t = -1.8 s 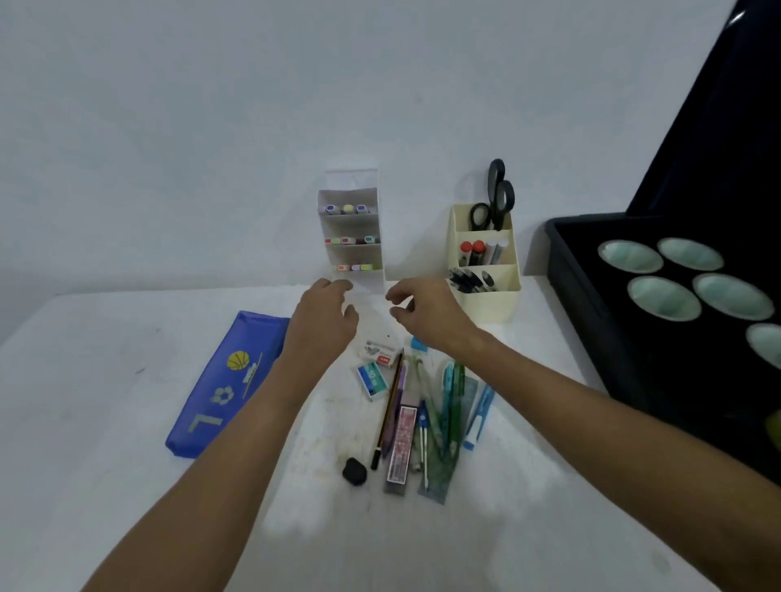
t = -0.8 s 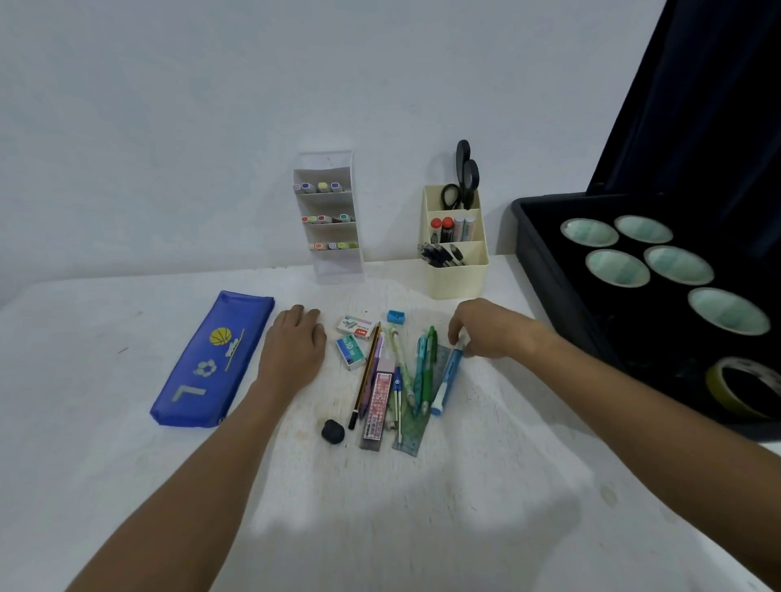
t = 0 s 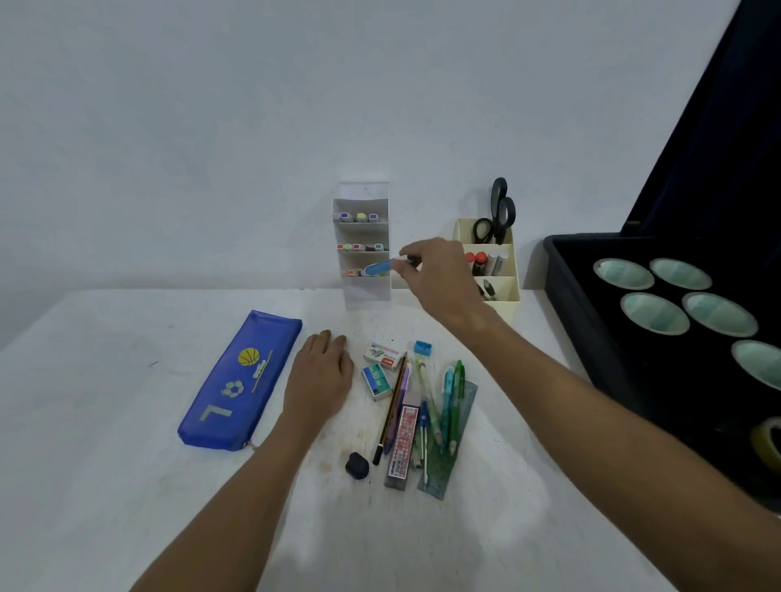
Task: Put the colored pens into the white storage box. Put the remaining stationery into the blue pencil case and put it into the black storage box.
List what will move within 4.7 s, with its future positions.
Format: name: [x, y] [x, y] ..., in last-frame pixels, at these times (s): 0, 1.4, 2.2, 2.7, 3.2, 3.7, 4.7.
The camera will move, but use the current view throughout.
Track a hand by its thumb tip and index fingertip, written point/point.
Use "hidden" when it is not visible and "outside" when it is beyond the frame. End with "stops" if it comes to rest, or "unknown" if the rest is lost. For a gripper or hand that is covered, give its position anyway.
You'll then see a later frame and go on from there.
blue zippered pencil case: [240, 380] [240, 380] [256, 358] [254, 360] [366, 339] [522, 366] [555, 399]
left hand: [342, 354]/[338, 339] [345, 353]/[340, 344] [281, 387]/[253, 378] [248, 377]/[250, 394] [343, 326]/[344, 324] [467, 345]/[453, 377] [451, 391]/[437, 394]
right hand: [397, 255]/[400, 261] [382, 301]/[382, 312] [287, 385]/[285, 379] [274, 387]/[277, 367] [393, 337]/[385, 332] [581, 369]/[551, 355] [555, 356]/[543, 351]

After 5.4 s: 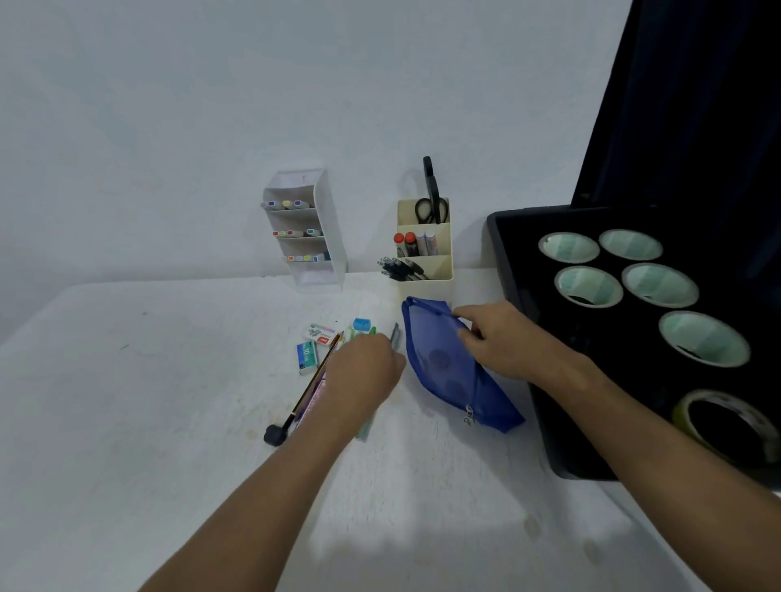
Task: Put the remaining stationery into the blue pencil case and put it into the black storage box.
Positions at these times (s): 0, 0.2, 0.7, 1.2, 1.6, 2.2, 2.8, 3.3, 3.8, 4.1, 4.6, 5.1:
gray straight ruler: [394, 341] [380, 344] [448, 348] [449, 356] [449, 356] [449, 356] hidden hidden hidden hidden hidden hidden
green plastic protractor: [356, 424] [356, 424] [356, 424] [356, 424] hidden hidden [360, 409] [367, 403] [357, 342] [431, 338] [440, 356] [440, 356]
pale green pen: [357, 363] [357, 363] [357, 363] [357, 363] [357, 363] [357, 363] [357, 363] [357, 363] [357, 363] [357, 363] [371, 362] [385, 362]
left hand: [392, 344]/[382, 361] [367, 313]/[362, 338] [431, 332]/[440, 342] [366, 355]/[356, 361] [379, 396]/[351, 389] [371, 408]/[347, 380] [375, 428]/[334, 422] [383, 425]/[334, 409] [354, 356]/[351, 349] [430, 336]/[430, 339] [371, 341]/[377, 323] [366, 357]/[383, 352]
right hand: [457, 322]/[447, 311] [458, 320]/[450, 317] [460, 321]/[449, 327] [457, 324]/[447, 328] [455, 325]/[446, 327] [453, 325]/[443, 321] [453, 322]/[442, 314] [453, 323]/[444, 313] [454, 321]/[446, 322] [466, 313]/[459, 329] [465, 309]/[461, 323] [460, 320]/[463, 334]

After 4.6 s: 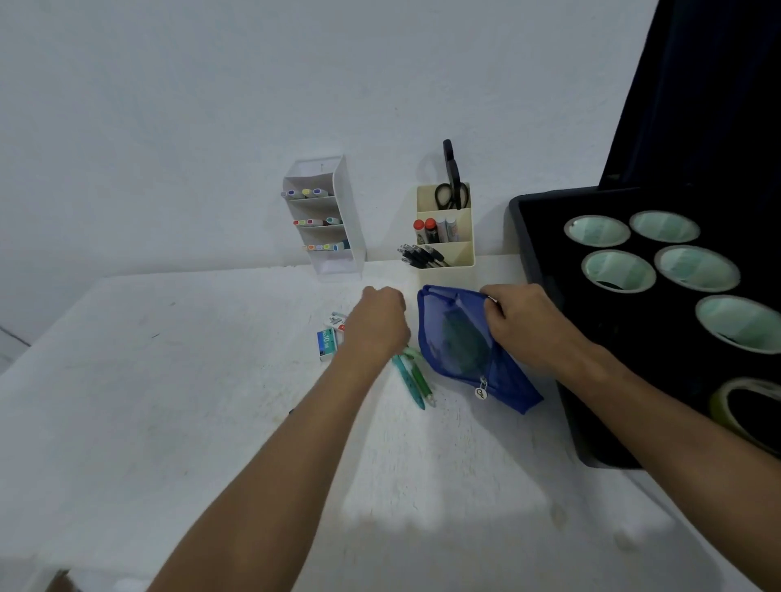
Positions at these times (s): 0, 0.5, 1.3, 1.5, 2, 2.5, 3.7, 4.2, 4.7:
pale green pen: [391, 349] [407, 349] [450, 352] [462, 353] [475, 338] stops
teal pen: [409, 382] [409, 382] [409, 382] [409, 382] [409, 382] [405, 385] [458, 345] stops
dark green pen: [420, 380] [420, 380] [420, 380] [420, 380] [420, 380] [420, 380] [420, 380] [405, 376] [443, 345]
left hand: [392, 328]/[398, 310] [388, 344]/[404, 339] [449, 332]/[453, 325] [458, 326]/[459, 333] [393, 326]/[391, 320] [410, 354]/[394, 358] [417, 326]/[408, 321] [421, 343]/[401, 351] [448, 318]/[444, 334]
right hand: [488, 295]/[483, 310] [483, 306]/[486, 321] [481, 305]/[475, 316] [482, 304]/[475, 316] [488, 304]/[486, 319] [484, 304]/[480, 309] [490, 299]/[479, 293] [494, 300]/[484, 297] [492, 305]/[489, 311]

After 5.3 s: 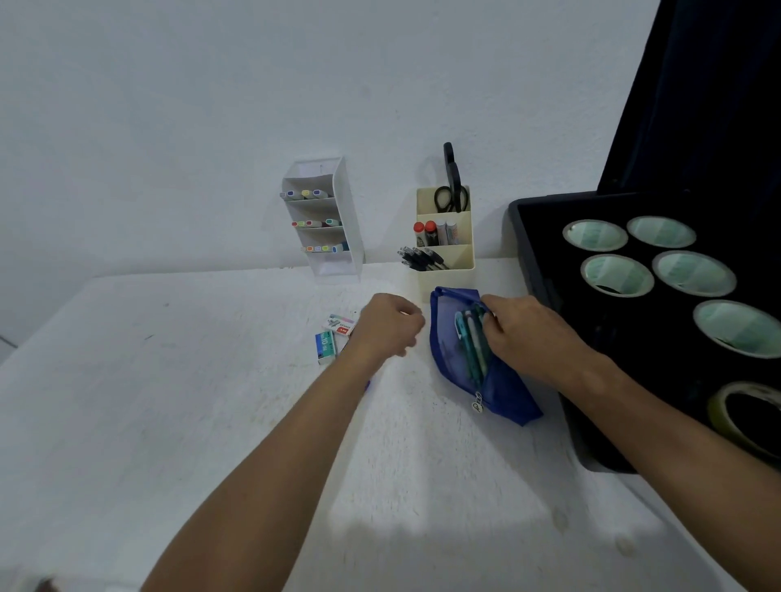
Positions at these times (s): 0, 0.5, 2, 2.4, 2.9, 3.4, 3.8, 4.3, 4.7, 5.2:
purple pen: [349, 357] [350, 354] [476, 325] [476, 325] [476, 325] hidden hidden hidden hidden hidden
yellow and black pencil: [334, 369] [334, 369] [347, 344] [350, 344] [455, 347] [473, 336] [473, 336] [473, 336] [473, 336] hidden
pink-labeled pencil lead case: [338, 402] [338, 402] [338, 402] [338, 402] [338, 402] [338, 402] [338, 402] [343, 403] [418, 341] [462, 351]
left hand: [416, 318]/[422, 318] [341, 359]/[332, 366] [334, 356]/[330, 360] [338, 358]/[332, 356] [459, 338]/[454, 341] [443, 334]/[446, 340] [365, 375]/[360, 369] [349, 397]/[342, 393] [415, 324]/[410, 331] [445, 333]/[443, 342]

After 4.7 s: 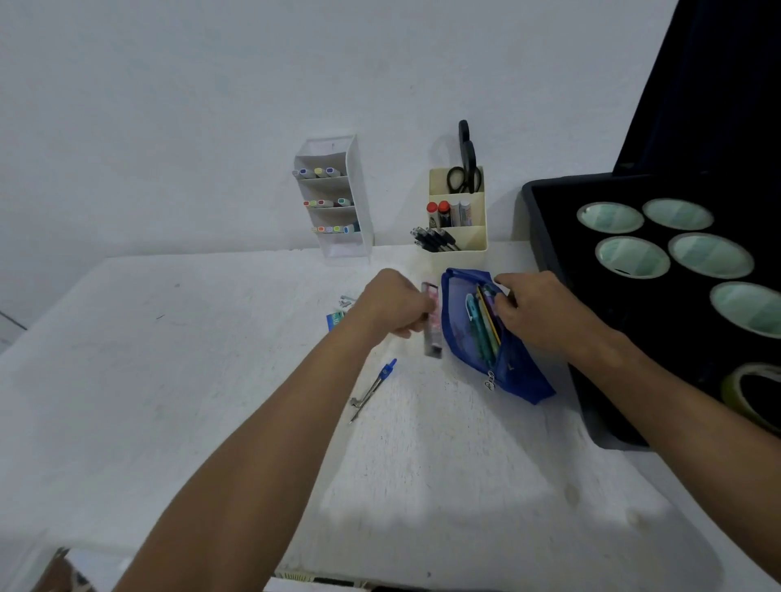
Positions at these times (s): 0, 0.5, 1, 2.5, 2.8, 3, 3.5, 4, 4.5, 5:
pink-labeled pencil lead case: [432, 320] [476, 331] stops
metal compass with blue top: [372, 389] [371, 391] [370, 392] [490, 309] hidden hidden hidden hidden hidden hidden
small blue sharpener: [396, 292] [396, 292] [396, 292] [396, 292] [396, 292] [399, 292] [418, 308] [449, 298] [484, 287] hidden
left hand: [428, 303]/[423, 311] [458, 313]/[456, 322] [398, 365]/[381, 356] [428, 278]/[432, 272] [393, 284]/[396, 283] [397, 295]/[392, 278] [422, 308]/[406, 304] [472, 293]/[469, 302] [455, 291]/[455, 279] [357, 342]/[356, 333]
right hand: [496, 289]/[499, 301] [496, 291]/[501, 307] [486, 295]/[492, 311] [499, 287]/[497, 303] [497, 287]/[499, 303] [497, 288]/[498, 301] [494, 289]/[497, 302] [499, 288]/[498, 303] [494, 290]/[491, 300] [478, 302]/[486, 313]

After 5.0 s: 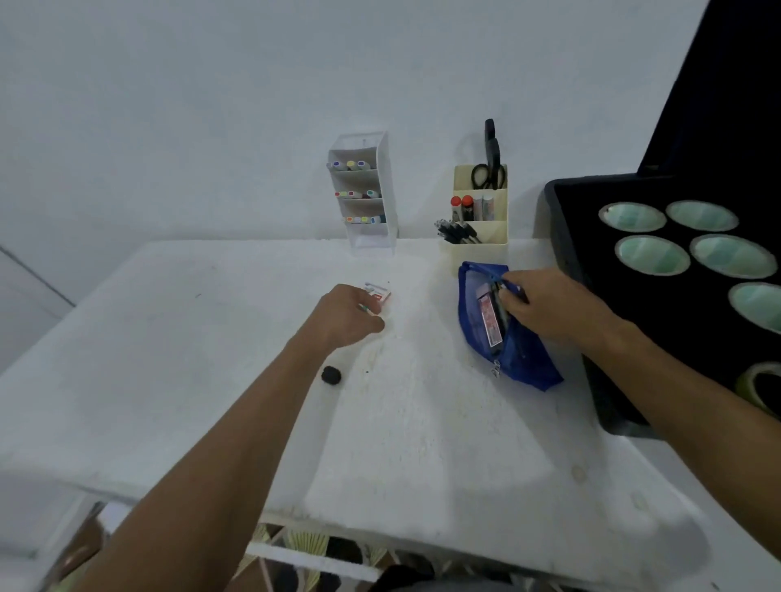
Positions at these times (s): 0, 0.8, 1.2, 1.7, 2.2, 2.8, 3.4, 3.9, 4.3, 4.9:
blue zippered pencil case: [502, 328] [504, 329] [519, 336] [509, 326] [479, 317] [444, 294] [453, 286] [468, 278] [477, 265] [651, 241]
pink-labeled pencil lead case: [491, 320] [491, 320] [491, 320] [491, 320] [464, 321] hidden hidden hidden hidden hidden
small black eraser: [331, 375] [438, 308] hidden hidden hidden hidden hidden hidden hidden hidden
left hand: [381, 321]/[380, 313] [447, 314]/[437, 310] [486, 326]/[490, 323] [468, 308]/[465, 315] [422, 289]/[427, 295] [393, 252]/[388, 255] [500, 243]/[497, 238] [439, 233]/[436, 248] [393, 233]/[395, 263] [606, 177]/[592, 197]
right hand: [498, 289]/[505, 300] [502, 290]/[510, 303] [514, 284]/[517, 302] [517, 280]/[504, 280] [502, 264]/[488, 254] [488, 298]/[493, 288] [487, 251]/[480, 245] [500, 240]/[499, 237] [539, 201]/[532, 202] [738, 278]/[723, 265]

